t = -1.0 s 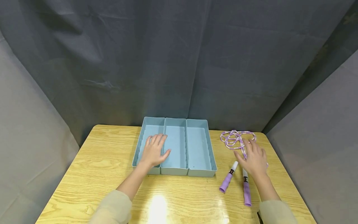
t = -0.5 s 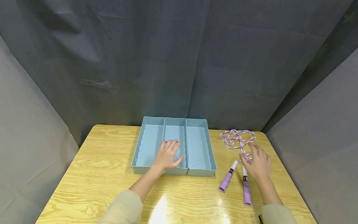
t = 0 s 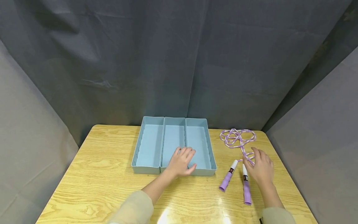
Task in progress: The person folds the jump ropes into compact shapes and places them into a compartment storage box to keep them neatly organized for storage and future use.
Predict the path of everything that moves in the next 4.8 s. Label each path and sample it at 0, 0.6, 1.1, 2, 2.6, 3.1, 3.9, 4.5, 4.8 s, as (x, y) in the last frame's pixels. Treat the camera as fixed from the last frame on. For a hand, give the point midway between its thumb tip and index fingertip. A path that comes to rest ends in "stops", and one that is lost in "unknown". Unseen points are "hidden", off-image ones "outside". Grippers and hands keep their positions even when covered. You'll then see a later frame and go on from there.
left hand: (200, 156) (213, 165) (223, 173) (231, 182) (232, 182) (230, 182) (226, 181) stops
right hand: (251, 152) (254, 156) (254, 160) (251, 164) (249, 167) stops

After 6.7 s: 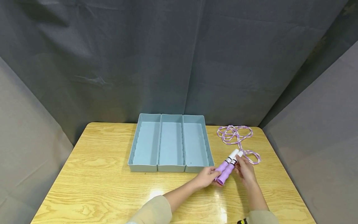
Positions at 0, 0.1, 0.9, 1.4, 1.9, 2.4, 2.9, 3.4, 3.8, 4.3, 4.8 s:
purple and white jump rope: (230, 161) (231, 161) (225, 159) (224, 160) (220, 159) (216, 158) (210, 157) (206, 159) (204, 159) (203, 158) (201, 157)
left hand: (225, 171) (225, 171) (221, 170) (218, 171) (214, 169) (212, 166) (209, 165) (206, 166) (202, 169) (201, 169) (199, 167)
right hand: (240, 155) (240, 155) (235, 153) (234, 149) (233, 147) (229, 145) (223, 145) (218, 145) (217, 145) (215, 147) (220, 151)

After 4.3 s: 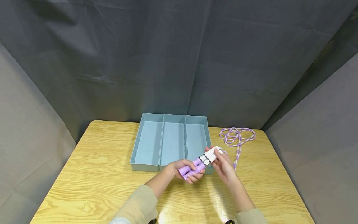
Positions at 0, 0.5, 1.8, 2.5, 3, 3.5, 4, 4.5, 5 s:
purple and white jump rope: (205, 159) (203, 157) (202, 159) (200, 157) (199, 154) (197, 151) (193, 145) (189, 142) (188, 139)
left hand: (203, 170) (201, 168) (198, 169) (196, 167) (196, 165) (195, 163) (191, 156) (188, 154) (187, 151)
right hand: (217, 148) (222, 152) (219, 145) (219, 147) (216, 150) (216, 153) (216, 156) (214, 157) (215, 158)

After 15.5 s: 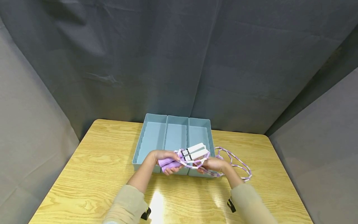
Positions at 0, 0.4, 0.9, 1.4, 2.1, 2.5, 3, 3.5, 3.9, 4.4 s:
purple and white jump rope: (187, 156) (185, 154) (183, 151) (180, 149) (177, 145) (175, 143) (175, 142) (172, 141) (175, 142) (178, 145)
left hand: (184, 162) (184, 161) (183, 158) (181, 156) (179, 154) (177, 152) (177, 152) (175, 151) (176, 151) (179, 154)

